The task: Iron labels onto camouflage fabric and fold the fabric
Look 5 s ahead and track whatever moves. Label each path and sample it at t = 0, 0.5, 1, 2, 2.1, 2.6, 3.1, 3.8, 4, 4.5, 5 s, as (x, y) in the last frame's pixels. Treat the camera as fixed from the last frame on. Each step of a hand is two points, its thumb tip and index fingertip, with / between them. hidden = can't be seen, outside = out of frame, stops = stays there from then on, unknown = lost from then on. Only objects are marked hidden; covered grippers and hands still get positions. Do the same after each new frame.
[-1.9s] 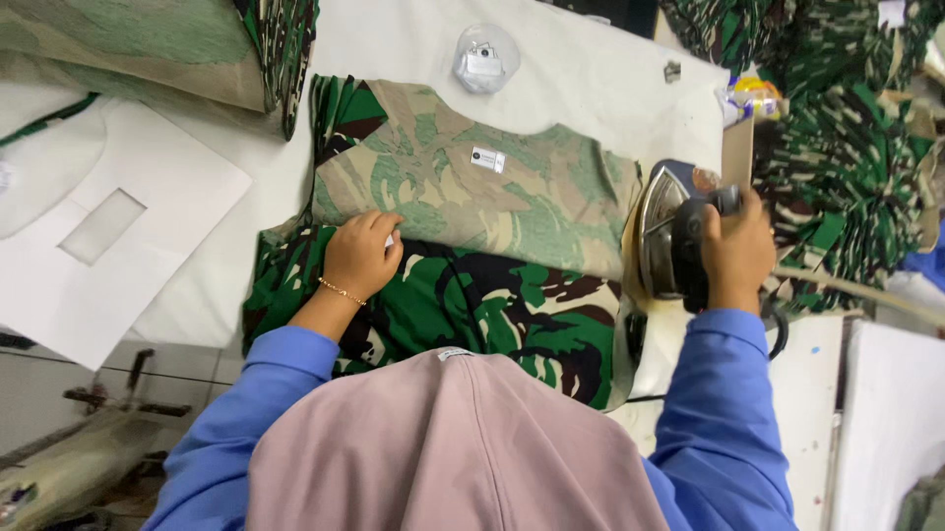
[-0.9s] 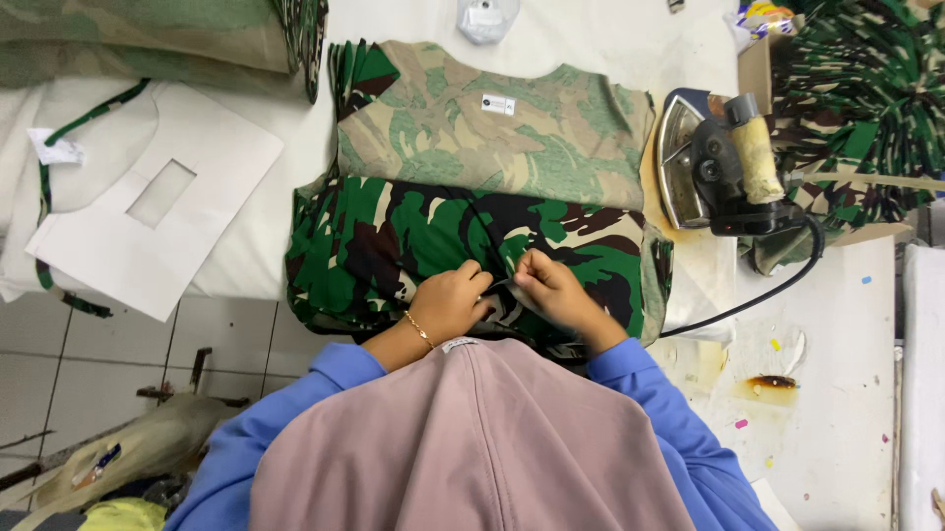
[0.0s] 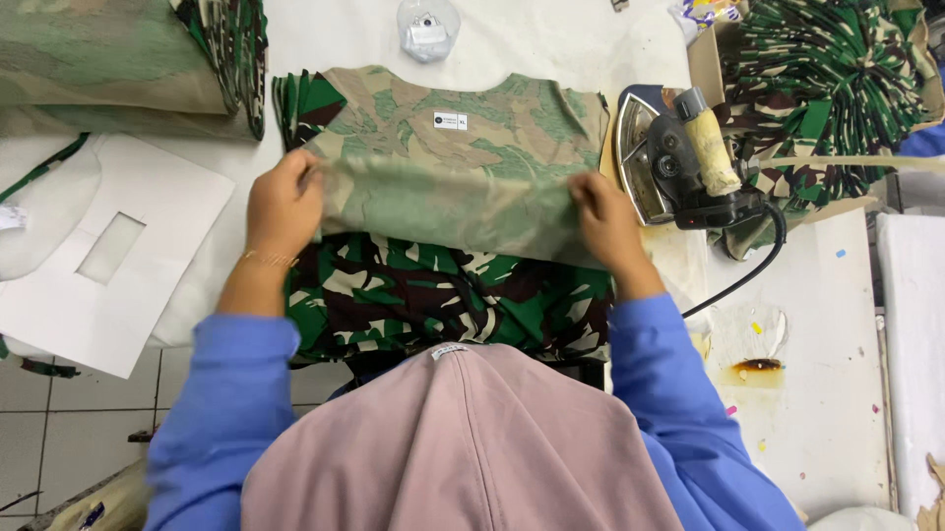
camouflage fabric panel: (447, 207) (441, 197) (431, 145) (448, 140) (447, 139) (448, 142) (435, 141) stops
small stack of white labels: hidden hidden hidden hidden hidden hidden hidden (431, 243) (426, 243) (404, 156) hidden
white XL size label: hidden hidden hidden hidden hidden hidden hidden hidden (430, 223) (453, 128) (442, 117)
left hand: (319, 178)/(321, 173) (348, 175)/(344, 172) (329, 89)/(330, 85) (362, 133)/(367, 108) (357, 131)/(362, 107) (423, 181)/(427, 179) (375, 151)/(379, 126) (429, 190)/(458, 190) (421, 185)/(456, 188) (429, 163)/(426, 149) (432, 132)/(426, 106)
right hand: (576, 194)/(571, 189) (530, 176)/(530, 164) (515, 81)/(513, 78) (478, 165)/(474, 131) (508, 161)/(506, 123) (496, 180)/(492, 172) (490, 181)/(489, 153) (431, 214)/(431, 195) (437, 215)/(436, 213) (470, 122)/(473, 117) (456, 124)/(456, 101)

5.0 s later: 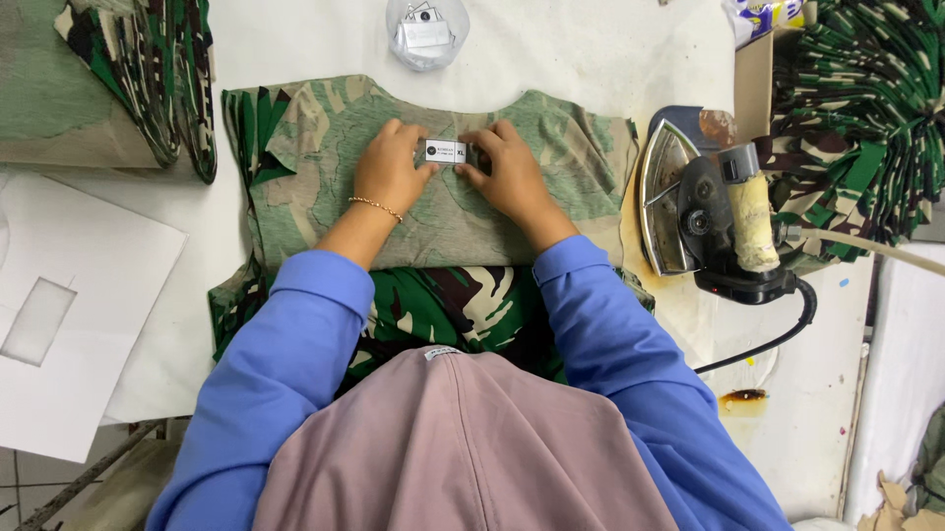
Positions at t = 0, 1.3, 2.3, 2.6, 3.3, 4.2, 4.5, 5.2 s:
steam iron with taped handle: (713, 214) (704, 209) (477, 161) (535, 200) (721, 220) stops
camouflage fabric panel: (443, 310) (443, 310) (443, 310) (443, 310) (443, 310) (437, 312) (432, 313) (434, 174)
small stack of white labels: hidden hidden (322, 277) (315, 279) (334, 297) (279, 350) (259, 370) hidden
left hand: (431, 173)/(425, 140) (332, 243)/(328, 214) (319, 282)/(309, 287) (312, 284)/(302, 302) (342, 291)/(345, 282) (360, 367)/(366, 353) (226, 395)/(258, 373) (241, 97)/(253, 84)
right hand: (462, 168)/(463, 138) (718, 166)/(779, 132) (433, 113)/(473, 114) (486, 171)/(509, 162) (650, 233)/(687, 207) (465, 399)/(484, 355) (582, 381)/(575, 367) (605, 130)/(601, 122)

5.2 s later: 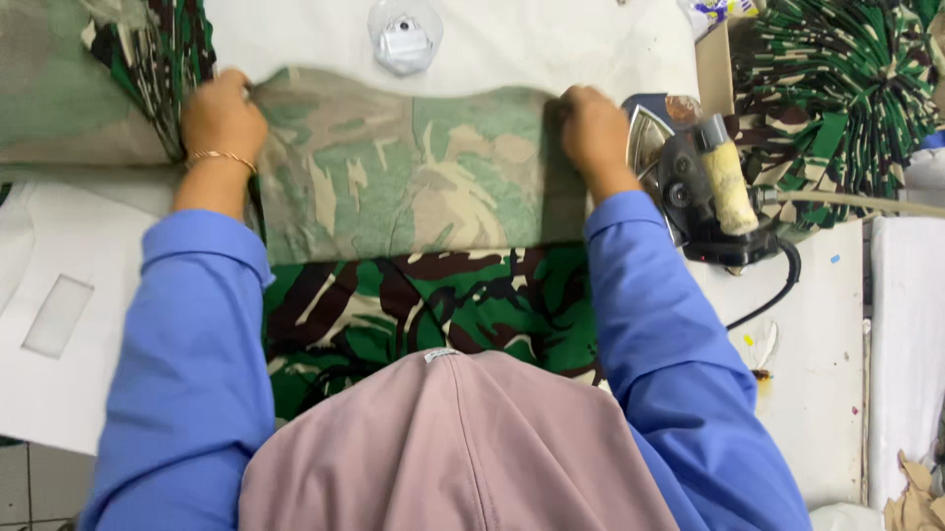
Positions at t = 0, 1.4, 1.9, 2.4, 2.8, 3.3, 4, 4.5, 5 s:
small stack of white labels: hidden (345, 150) (398, 186) (397, 187) (395, 192) (328, 144) (419, 338) (439, 332) (443, 323)
left hand: (237, 104)/(248, 93) (339, 149)/(360, 131) (400, 178)/(406, 150) (402, 184)/(408, 152) (412, 195)/(409, 170) (342, 147)/(327, 116) (426, 324)/(444, 304) (433, 322)/(455, 302) (430, 315)/(453, 288)
right hand: (572, 114)/(567, 107) (482, 227)/(482, 224) (504, 105)/(513, 91) (503, 131)/(503, 123) (509, 206)/(522, 192) (477, 155)/(486, 111) (415, 322)/(410, 303) (450, 322)/(452, 311) (445, 320)/(456, 298)

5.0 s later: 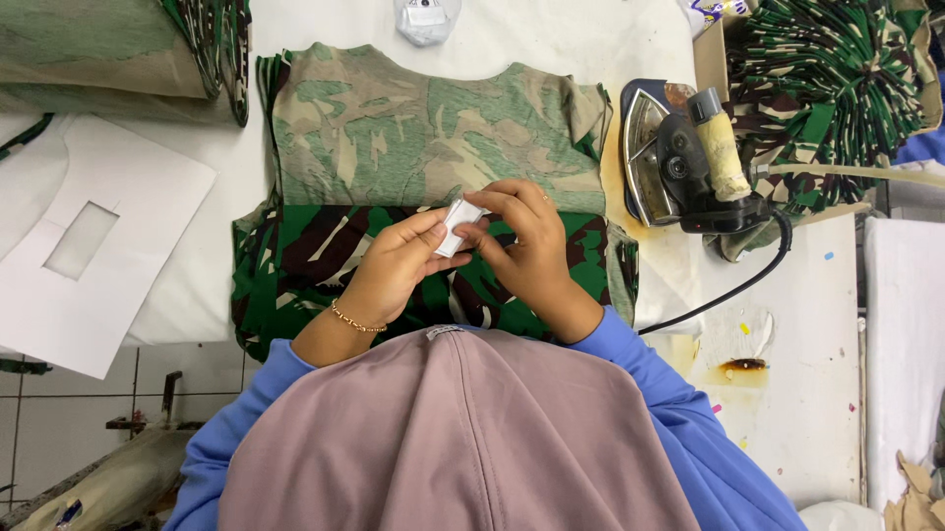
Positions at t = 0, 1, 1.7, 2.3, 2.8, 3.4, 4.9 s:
steam iron with taped handle: (688, 162) (688, 162) (688, 162) (688, 162) (688, 162) (688, 162) (468, 111)
small stack of white labels: (455, 232) (405, 197) (372, 174) (414, 122) (418, 115) (414, 107) (352, 199)
white XL size label: (465, 215) (428, 189) (446, 179) (443, 115) (444, 111) (444, 108) hidden
left hand: (442, 226)/(464, 208) (419, 195)/(419, 195) (389, 176)/(393, 155) (430, 128)/(423, 98) (432, 117)/(429, 90) (431, 114)/(425, 90) (364, 190)/(359, 180)
right hand: (457, 224)/(469, 197) (476, 186)/(481, 188) (449, 176)/(450, 163) (448, 119)/(469, 91) (453, 114)/(458, 82) (454, 111)/(459, 87) (433, 41)/(472, 49)

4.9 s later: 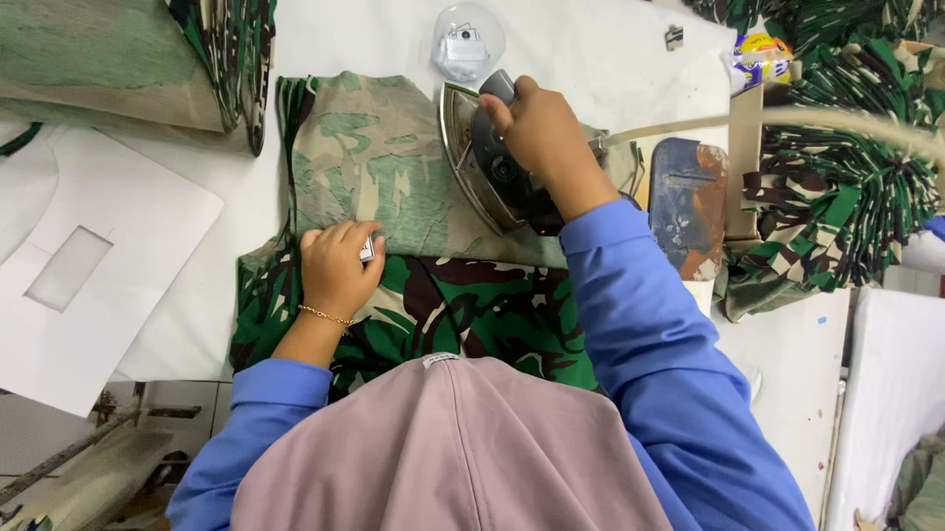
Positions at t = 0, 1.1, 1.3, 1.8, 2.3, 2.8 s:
steam iron with taped handle: (499, 162) (699, 232) stops
camouflage fabric panel: (440, 310) (440, 310) (440, 310) (442, 314) (447, 314) (471, 308)
small stack of white labels: (368, 249) (394, 329) (360, 360) (420, 382) (393, 365) (370, 346)
left hand: (381, 240)/(378, 229) (412, 324)/(411, 306) (374, 355)/(371, 337) (450, 399)/(433, 354) (397, 365)/(408, 346) (369, 359)/(388, 331)
right hand: (478, 99)/(516, 106) (451, 359)/(456, 334) (436, 368)/(444, 357) (452, 336)/(452, 337) (533, 383)/(524, 357) (637, 377)/(636, 369)

